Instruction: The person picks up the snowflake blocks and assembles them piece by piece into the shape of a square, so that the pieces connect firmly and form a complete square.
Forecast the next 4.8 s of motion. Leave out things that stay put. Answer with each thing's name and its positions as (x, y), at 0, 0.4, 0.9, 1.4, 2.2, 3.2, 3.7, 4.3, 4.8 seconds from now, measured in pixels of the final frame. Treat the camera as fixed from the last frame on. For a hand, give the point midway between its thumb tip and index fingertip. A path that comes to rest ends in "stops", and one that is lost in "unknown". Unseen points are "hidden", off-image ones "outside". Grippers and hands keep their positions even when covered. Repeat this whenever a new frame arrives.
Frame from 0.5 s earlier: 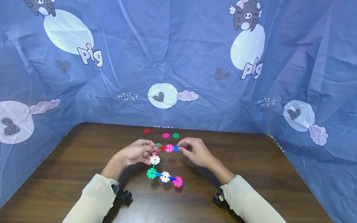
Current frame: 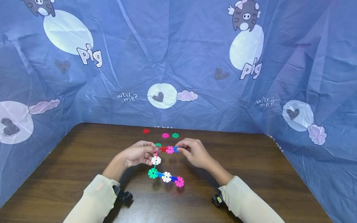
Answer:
multicolored snowflake block assembly: (156, 160) (156, 161) (154, 162) (155, 161) (152, 159) stops
green snowflake block: (175, 136) (175, 136) (175, 136) (175, 136) (175, 136) (175, 136) (175, 137) (178, 137) (178, 144)
right hand: (175, 147) (174, 146) (174, 147) (173, 145) (174, 142) (177, 134) (175, 136) (178, 136) (178, 141)

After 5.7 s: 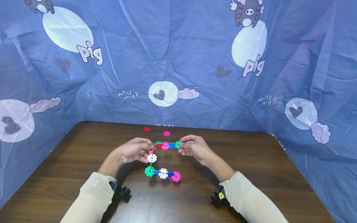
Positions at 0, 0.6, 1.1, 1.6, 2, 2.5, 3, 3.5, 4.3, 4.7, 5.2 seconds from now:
multicolored snowflake block assembly: (152, 158) (152, 160) (152, 160) (150, 163) (151, 166) (151, 165) (151, 166) (151, 166) (154, 155) (159, 146) (172, 146)
blue snowflake block: (172, 146) (172, 147) (171, 148) (169, 150) (169, 150) (168, 150) (168, 152) (168, 152) (164, 135) (158, 124) (163, 126)
green snowflake block: (178, 145) (179, 147) (177, 149) (175, 150) (175, 150) (174, 150) (174, 151) (174, 151) (170, 132) (162, 120) (164, 121)
left hand: (152, 147) (153, 148) (155, 146) (161, 145) (161, 147) (161, 147) (161, 147) (162, 148) (157, 135) (153, 128) (159, 131)
right hand: (178, 141) (178, 144) (177, 145) (175, 146) (174, 146) (173, 146) (173, 147) (173, 147) (181, 139) (177, 140) (181, 136)

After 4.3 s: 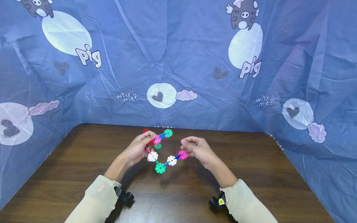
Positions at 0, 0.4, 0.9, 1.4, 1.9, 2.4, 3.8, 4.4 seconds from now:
multicolored snowflake block assembly: (153, 156) (158, 147) (171, 147) (177, 147) (185, 138) (193, 139) (198, 134) (199, 133)
blue snowflake block: (163, 136) (157, 125) (162, 128) (161, 134) (165, 132) (174, 143) (182, 144) (187, 146)
green snowflake block: (168, 133) (160, 121) (163, 122) (159, 128) (161, 127) (170, 140) (178, 145) (182, 146)
left hand: (156, 136) (152, 129) (158, 132) (164, 133) (167, 130) (170, 136) (175, 142) (179, 142)
right hand: (180, 140) (176, 141) (180, 137) (183, 133) (185, 129) (192, 129) (188, 140) (188, 140)

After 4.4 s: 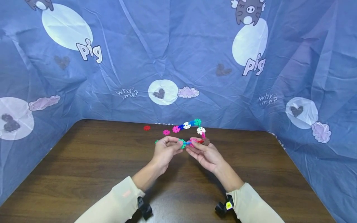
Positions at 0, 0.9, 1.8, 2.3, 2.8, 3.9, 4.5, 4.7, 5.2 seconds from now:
multicolored snowflake block assembly: (201, 131) (208, 131) (209, 130) (207, 131) (206, 132) (204, 131) (205, 134) (205, 135) (204, 139)
blue snowflake block: (188, 144) (194, 143) (195, 144) (195, 144) (194, 146) (194, 144) (195, 145) stops
green snowflake block: (183, 144) (188, 144) (189, 144) (188, 146) (188, 146) (188, 147) (188, 148) stops
green snowflake block: (157, 142) (157, 142) (161, 141) (177, 136) (184, 140) (186, 142) (187, 144) stops
left hand: (180, 140) (161, 139) (160, 140) (174, 135) (181, 137) (183, 139) (184, 140) stops
right hand: (190, 138) (196, 139) (198, 139) (196, 140) (196, 140) (195, 138) (194, 143) stops

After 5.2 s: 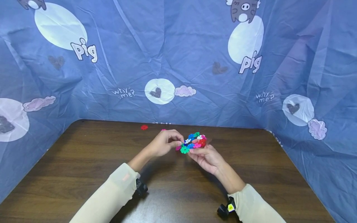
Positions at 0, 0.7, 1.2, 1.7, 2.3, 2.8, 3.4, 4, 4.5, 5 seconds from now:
multicolored snowflake block assembly: (201, 138) (198, 144) (190, 142) (186, 143) (181, 146) (180, 147) stops
blue snowflake block: (191, 146) (193, 156) (193, 157) (193, 158) (194, 162) stops
green snowflake block: (185, 149) (188, 159) (189, 161) (192, 163) (193, 167) stops
green snowflake block: (182, 145) (184, 154) (185, 158) (187, 162) (189, 166) stops
left hand: (181, 142) (182, 150) (182, 153) (182, 158) (185, 164) (186, 165) (173, 153) (146, 131) (140, 131) (141, 131)
right hand: (190, 144) (192, 149) (189, 153) (191, 158) (192, 162) stops

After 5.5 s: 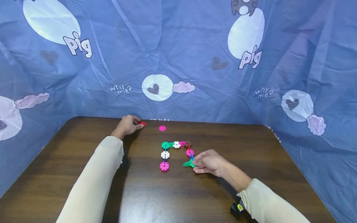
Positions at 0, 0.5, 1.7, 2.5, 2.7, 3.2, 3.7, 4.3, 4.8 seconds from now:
red snowflake block: (143, 124) (143, 125) (175, 160) (178, 164) (179, 165) (178, 166) (179, 167) stops
left hand: (142, 123) (144, 125) (174, 157) (177, 159) (178, 159) (178, 159) (179, 161) (179, 160) (165, 134)

